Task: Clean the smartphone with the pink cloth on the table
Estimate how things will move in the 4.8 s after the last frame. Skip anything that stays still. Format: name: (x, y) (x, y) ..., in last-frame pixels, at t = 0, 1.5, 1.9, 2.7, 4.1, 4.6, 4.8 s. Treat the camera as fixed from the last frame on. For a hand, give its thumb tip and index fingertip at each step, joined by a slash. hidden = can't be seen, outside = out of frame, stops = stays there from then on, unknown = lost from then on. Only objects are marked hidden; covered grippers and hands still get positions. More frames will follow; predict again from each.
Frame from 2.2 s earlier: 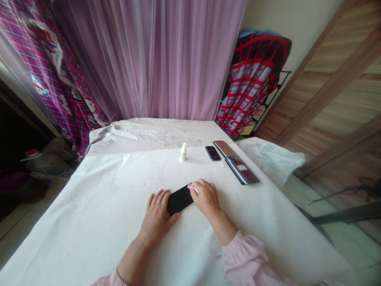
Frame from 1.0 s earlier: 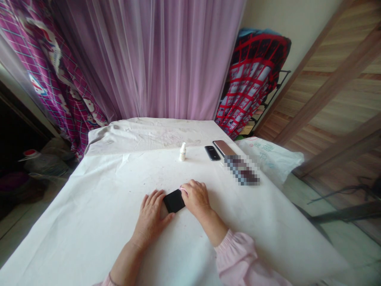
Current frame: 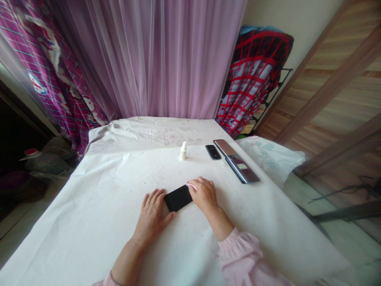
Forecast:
small pink cloth: (190, 186) (177, 192) (175, 193) (191, 186) (188, 189) (196, 187) (195, 187)
right hand: (190, 185)/(188, 185) (178, 191)/(175, 192) (176, 192)/(173, 192) (191, 185)/(188, 186) (189, 190)/(186, 190) (196, 187)/(193, 187) (196, 187)/(193, 187)

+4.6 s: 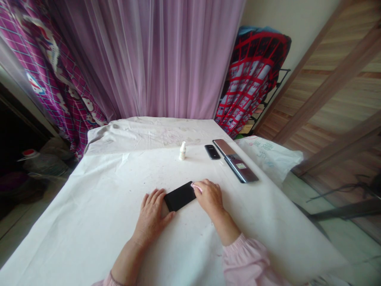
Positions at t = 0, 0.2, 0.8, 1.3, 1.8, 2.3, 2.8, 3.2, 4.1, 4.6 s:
small pink cloth: (195, 187) (195, 187) (188, 192) (184, 195) (193, 192) (197, 191) (194, 194) (187, 198) (198, 194) (206, 189)
right hand: (195, 186)/(192, 186) (196, 187)/(192, 186) (190, 193)/(186, 192) (186, 196)/(182, 196) (194, 193)/(190, 192) (198, 192)/(195, 190) (196, 195)/(192, 193) (190, 200)/(185, 199) (199, 195)/(195, 193) (205, 188)/(201, 186)

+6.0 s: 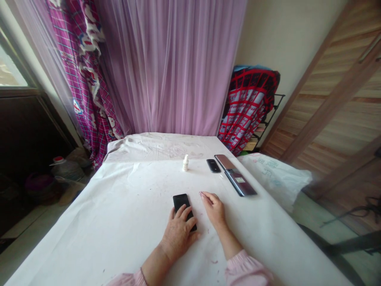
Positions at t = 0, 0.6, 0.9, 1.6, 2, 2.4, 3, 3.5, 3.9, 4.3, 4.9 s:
large black smartphone: (185, 213) (180, 214) (179, 215) (177, 217) (177, 219) (177, 215) (179, 215) (179, 215) (180, 215) (183, 216) (184, 217)
small pink cloth: (204, 196) (187, 196) (180, 195) (179, 199) (179, 199) (177, 203) (180, 197) (179, 204) (180, 196) (179, 197) (182, 197)
left hand: (199, 235)/(197, 223) (184, 234)/(174, 211) (180, 230)/(174, 210) (175, 234)/(174, 212) (175, 235)/(175, 213) (178, 234)/(176, 213) (180, 236)/(178, 213) (179, 236)/(178, 213) (180, 237)/(178, 214) (181, 235)/(183, 216) (183, 236)/(188, 225)
right hand: (204, 196)/(201, 193) (188, 195)/(183, 195) (181, 194)/(177, 195) (180, 199)/(176, 200) (180, 198)/(177, 200) (179, 203)/(175, 204) (181, 197)/(178, 198) (182, 203)/(178, 204) (182, 197)/(178, 198) stops

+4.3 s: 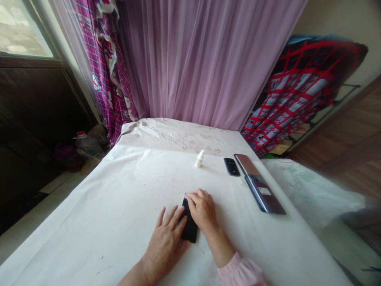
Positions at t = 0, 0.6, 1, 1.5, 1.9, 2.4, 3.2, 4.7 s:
large black smartphone: (189, 218) (190, 219) (190, 213) (190, 199) stops
small pink cloth: (187, 196) (191, 197) (191, 196) (191, 187) (191, 181) (191, 187) (192, 181) (195, 184)
left hand: (184, 239)/(188, 219) (186, 240)/(193, 230) (185, 231)/(193, 224) (186, 215)/(193, 210) (185, 213)/(193, 208) stops
right hand: (190, 197)/(186, 197) (193, 197)/(189, 197) (193, 196)/(189, 197) (192, 188)/(188, 188) (192, 181)/(189, 182) (193, 187)/(189, 188) (193, 181)/(190, 182) (197, 185)/(193, 185)

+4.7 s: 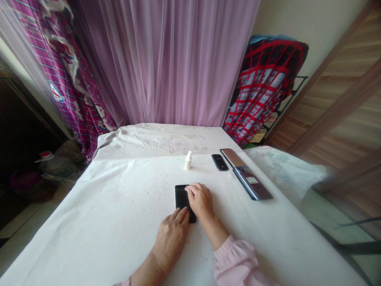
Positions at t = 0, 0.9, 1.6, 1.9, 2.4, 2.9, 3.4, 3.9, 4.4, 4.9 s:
large black smartphone: (185, 203) (185, 204) (185, 203) (185, 203) (185, 204) (179, 207) stops
small pink cloth: (188, 189) (188, 187) (188, 193) (188, 194) (187, 186) (189, 193) (188, 198) (183, 192) (183, 191) (187, 196)
left hand: (183, 221)/(189, 214) (182, 222)/(189, 214) (182, 221)/(190, 213) (182, 221)/(189, 213) (183, 221)/(189, 213) (180, 221)/(180, 215) (175, 217)/(176, 203) stops
right hand: (190, 189)/(186, 190) (190, 187)/(186, 188) (191, 195)/(186, 194) (190, 194)/(185, 194) (188, 186)/(185, 187) (191, 193)/(188, 195) (191, 198)/(187, 198) (185, 192)/(182, 193) (183, 191)/(180, 192) (189, 196)/(186, 196)

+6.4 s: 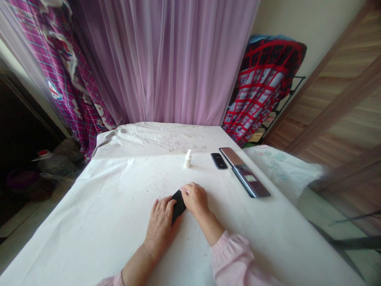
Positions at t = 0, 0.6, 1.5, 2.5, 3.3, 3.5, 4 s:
small pink cloth: (184, 191) (187, 193) (188, 194) (184, 191) (192, 198) (191, 196) (186, 190)
right hand: (183, 189)/(181, 191) (188, 194)/(185, 195) (189, 195)/(186, 195) (184, 190)/(183, 191) (192, 198)/(189, 198) (191, 196)/(189, 197) (186, 191)/(184, 192)

